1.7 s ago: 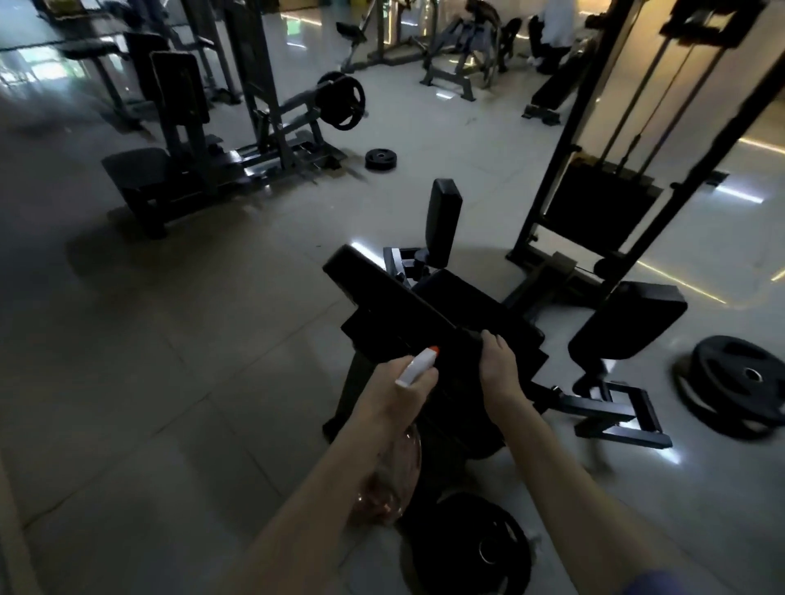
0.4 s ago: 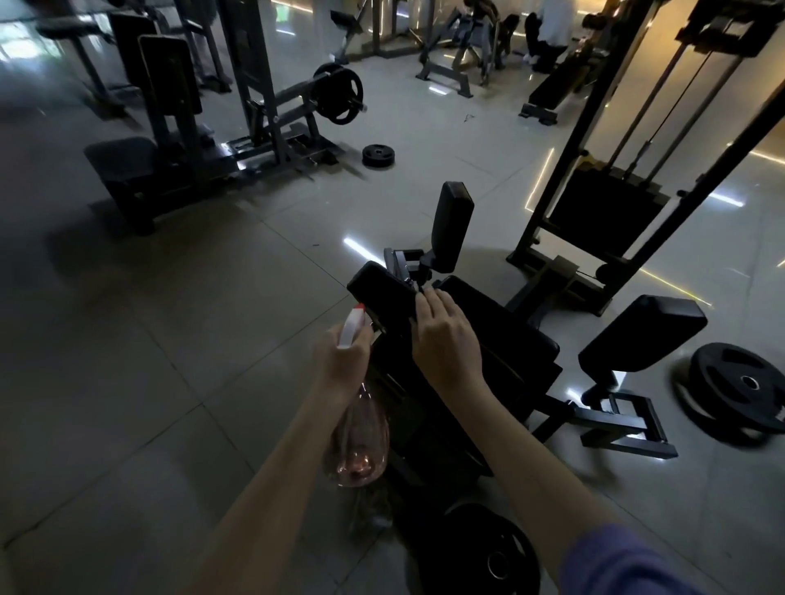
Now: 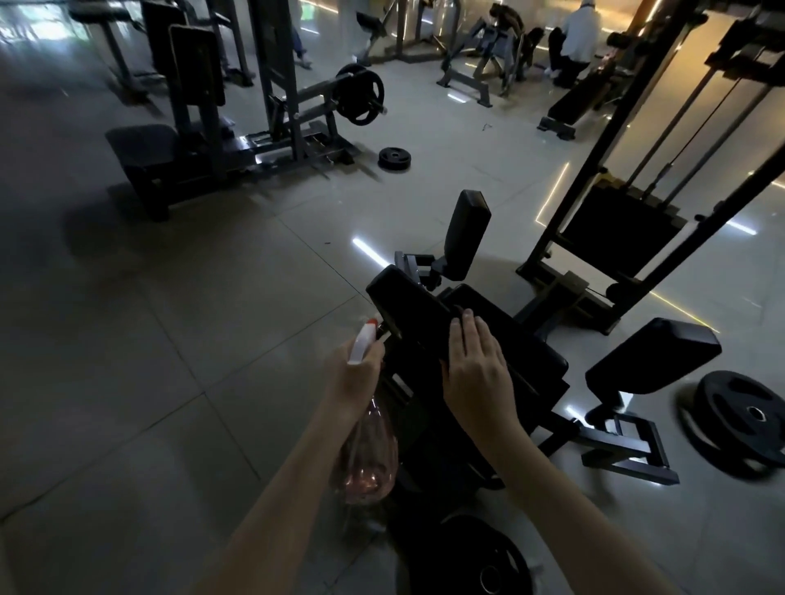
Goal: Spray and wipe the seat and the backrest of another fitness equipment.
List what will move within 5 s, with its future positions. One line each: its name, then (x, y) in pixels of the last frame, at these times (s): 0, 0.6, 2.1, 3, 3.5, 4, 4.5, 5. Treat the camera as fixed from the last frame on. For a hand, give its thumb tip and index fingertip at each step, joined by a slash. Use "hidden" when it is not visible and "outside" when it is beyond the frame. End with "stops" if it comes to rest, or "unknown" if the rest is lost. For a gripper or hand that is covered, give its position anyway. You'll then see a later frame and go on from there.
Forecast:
pink spray bottle: (367, 436) (340, 438) (275, 330) (305, 329) (317, 313) (324, 310) (318, 299) (325, 302)
dark cleaning cloth: (456, 343) (424, 321) (395, 281) (420, 264) (413, 274) (407, 287) (403, 296) (410, 312)
left hand: (379, 341)/(385, 347) (354, 343)/(365, 344) (327, 283)/(324, 281) (365, 297)/(378, 301) (376, 294)/(369, 300) (375, 294)/(383, 301) (369, 290)/(369, 297) (372, 294)/(378, 291)
right hand: (445, 358)/(464, 329) (415, 345)/(435, 305) (397, 283)/(407, 274) (425, 254)/(418, 266) (414, 265)/(418, 272) (393, 292)/(408, 302) (388, 310)/(414, 288) (400, 321)/(420, 308)

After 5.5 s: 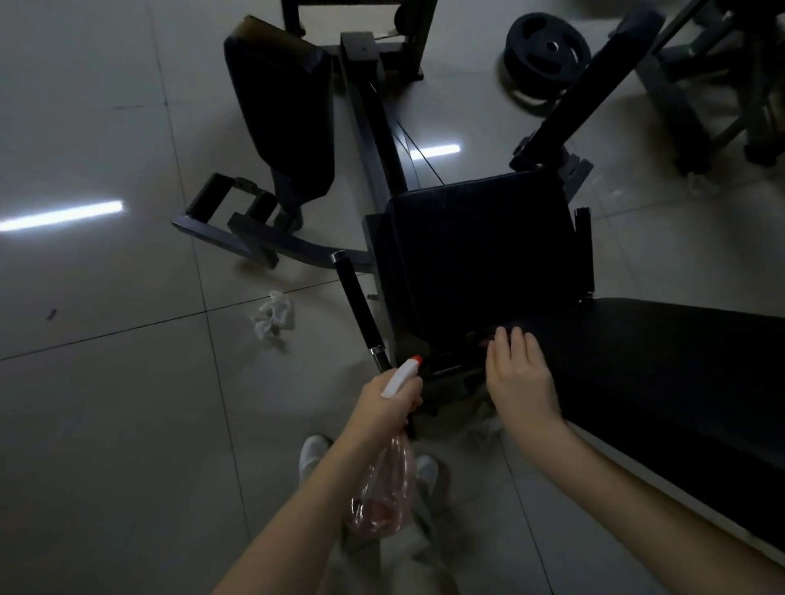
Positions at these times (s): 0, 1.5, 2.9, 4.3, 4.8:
pink spray bottle: (385, 466) (364, 380) (366, 307) (366, 317) (372, 328)
dark cleaning cloth: (493, 343) (449, 280) (416, 244) (389, 269) (395, 295)
left hand: (419, 376)/(422, 383) (405, 331)/(397, 344) (366, 252)/(373, 257) (361, 261)/(366, 271) (369, 273)/(376, 274)
right hand: (513, 390)/(508, 352) (434, 285)/(456, 265) (405, 248)/(418, 223) (385, 281)/(385, 245) (387, 311)/(387, 278)

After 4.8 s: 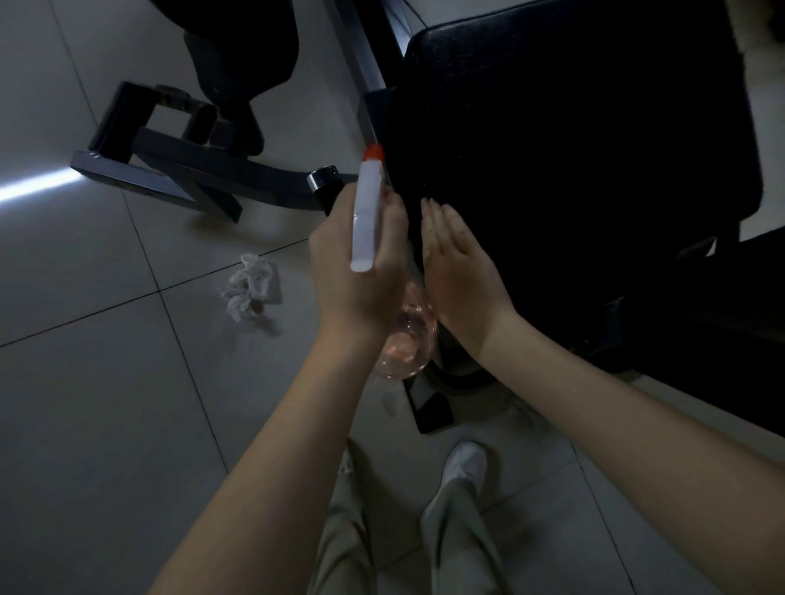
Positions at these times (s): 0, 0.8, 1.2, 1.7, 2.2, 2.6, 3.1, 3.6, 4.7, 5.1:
pink spray bottle: (402, 313) (341, 365) (338, 356) (326, 348) (325, 351) (332, 395) (345, 451) (318, 456) (306, 452) (296, 427)
dark cleaning cloth: (429, 239) (412, 230) (395, 193) (402, 215) (426, 189) (427, 198) (430, 229) (374, 284) (356, 262) (332, 233)
left hand: (383, 193)/(398, 196) (325, 261)/(340, 271) (323, 257)/(333, 266) (329, 236)/(341, 246) (340, 234)/(344, 272) (362, 274)/(355, 309) (386, 335)/(373, 360) (341, 343)/(339, 357) (328, 337)/(329, 358) (311, 315)/(312, 339)
right hand: (418, 270)/(413, 208) (431, 227)/(419, 213) (399, 211)/(399, 140) (419, 206)/(420, 220) (433, 178)/(450, 135) (435, 197)/(446, 139) (444, 223)/(438, 189) (365, 292)/(390, 243) (365, 242)/(381, 205) (346, 179)/(358, 177)

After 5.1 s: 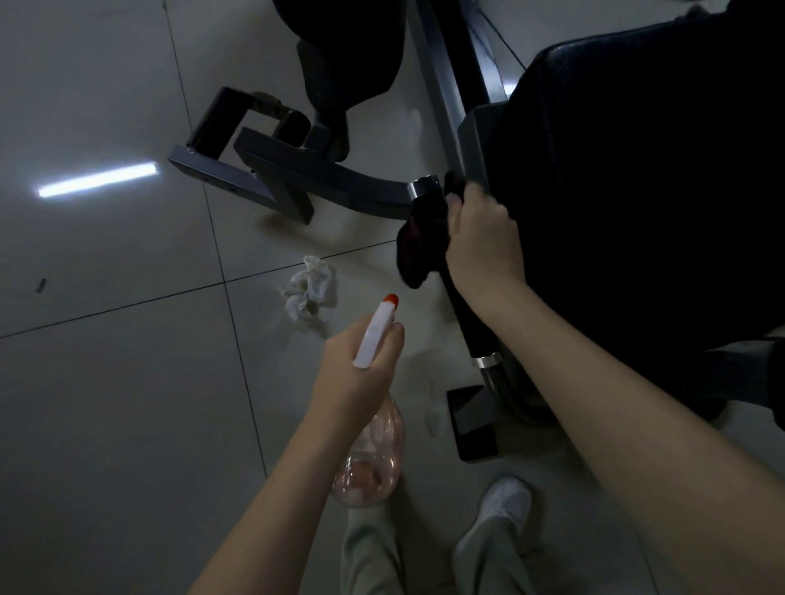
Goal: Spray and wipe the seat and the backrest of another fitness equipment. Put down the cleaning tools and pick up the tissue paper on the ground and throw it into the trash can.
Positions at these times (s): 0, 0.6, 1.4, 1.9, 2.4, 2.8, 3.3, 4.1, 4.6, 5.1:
pink spray bottle: (372, 432) (349, 413) (365, 430) (371, 466) (387, 480) (370, 469) (360, 447) (377, 461) outside hidden
dark cleaning cloth: (423, 239) (398, 210) (417, 198) (434, 248) (468, 324) (424, 238) (403, 164) (427, 217) (533, 356) outside
left hand: (398, 319)/(392, 344) (373, 304)/(367, 330) (386, 319)/(379, 340) (392, 347)/(385, 370) (412, 359)/(402, 385) (393, 349)/(390, 375) (380, 339)/(382, 362) (398, 330)/(385, 360) (461, 462)/(452, 414) outside
right hand: (450, 186)/(456, 186) (365, 183)/(398, 184) (424, 202)/(436, 195) (435, 273)/(468, 218) (492, 353)/(495, 331) (432, 249)/(460, 196) (396, 156)/(412, 156) (443, 236)/(443, 178) (531, 352)/(526, 331) outside

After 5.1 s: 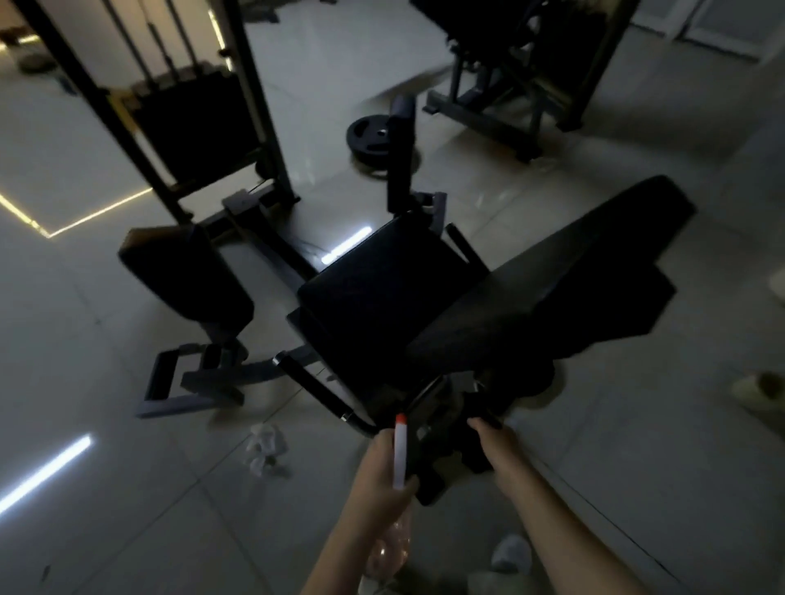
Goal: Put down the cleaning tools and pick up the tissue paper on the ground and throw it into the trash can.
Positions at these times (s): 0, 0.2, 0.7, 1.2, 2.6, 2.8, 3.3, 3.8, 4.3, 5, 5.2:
pink spray bottle: (392, 521) (454, 514) (705, 515) (779, 463) (762, 434) (756, 439) (746, 442) stops
dark cleaning cloth: (476, 436) (540, 442) outside outside (775, 487) (769, 487) (761, 478) stops
left hand: (413, 472)/(410, 433) (493, 481)/(488, 433) outside/(757, 428) outside outside/(784, 427) (782, 437)/(777, 431) (754, 433)/(757, 423) (749, 389)/(737, 386) (669, 404)/(659, 404) (535, 455)/(521, 453) (519, 436)/(503, 435)
right hand: (466, 419)/(476, 427) (552, 431)/(545, 440) outside outside outside outside/(784, 481) outside outside (729, 397)/(724, 395) (595, 443)/(588, 440) (584, 435)/(578, 434)

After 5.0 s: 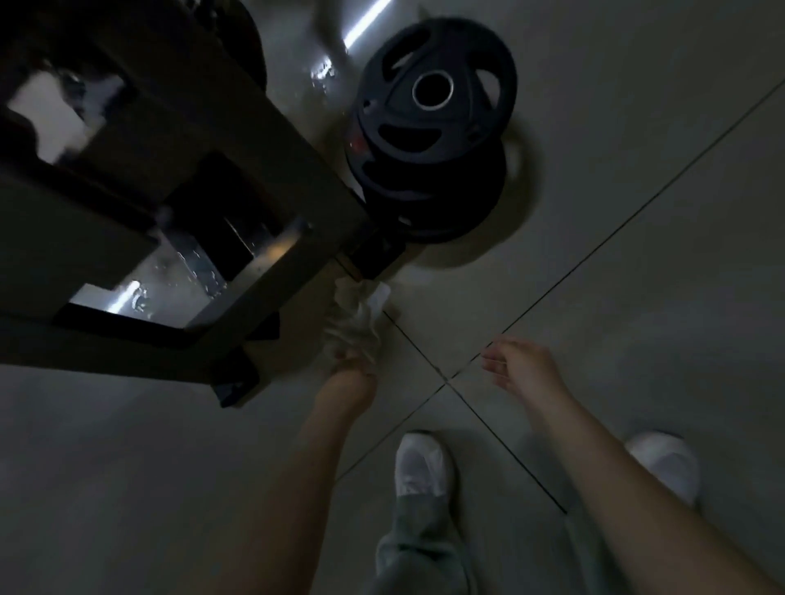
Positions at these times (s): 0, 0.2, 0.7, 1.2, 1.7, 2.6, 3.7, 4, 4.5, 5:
crumpled white tissue: (356, 319) (356, 319) (366, 320) (427, 342) hidden hidden hidden hidden hidden hidden
left hand: (368, 365)/(358, 355) (375, 322)/(360, 316) (373, 332)/(372, 324) (402, 327)/(407, 338) unknown
right hand: (498, 351)/(488, 342) (500, 327)/(490, 323) (496, 291)/(487, 289) (616, 354)/(605, 347) unknown

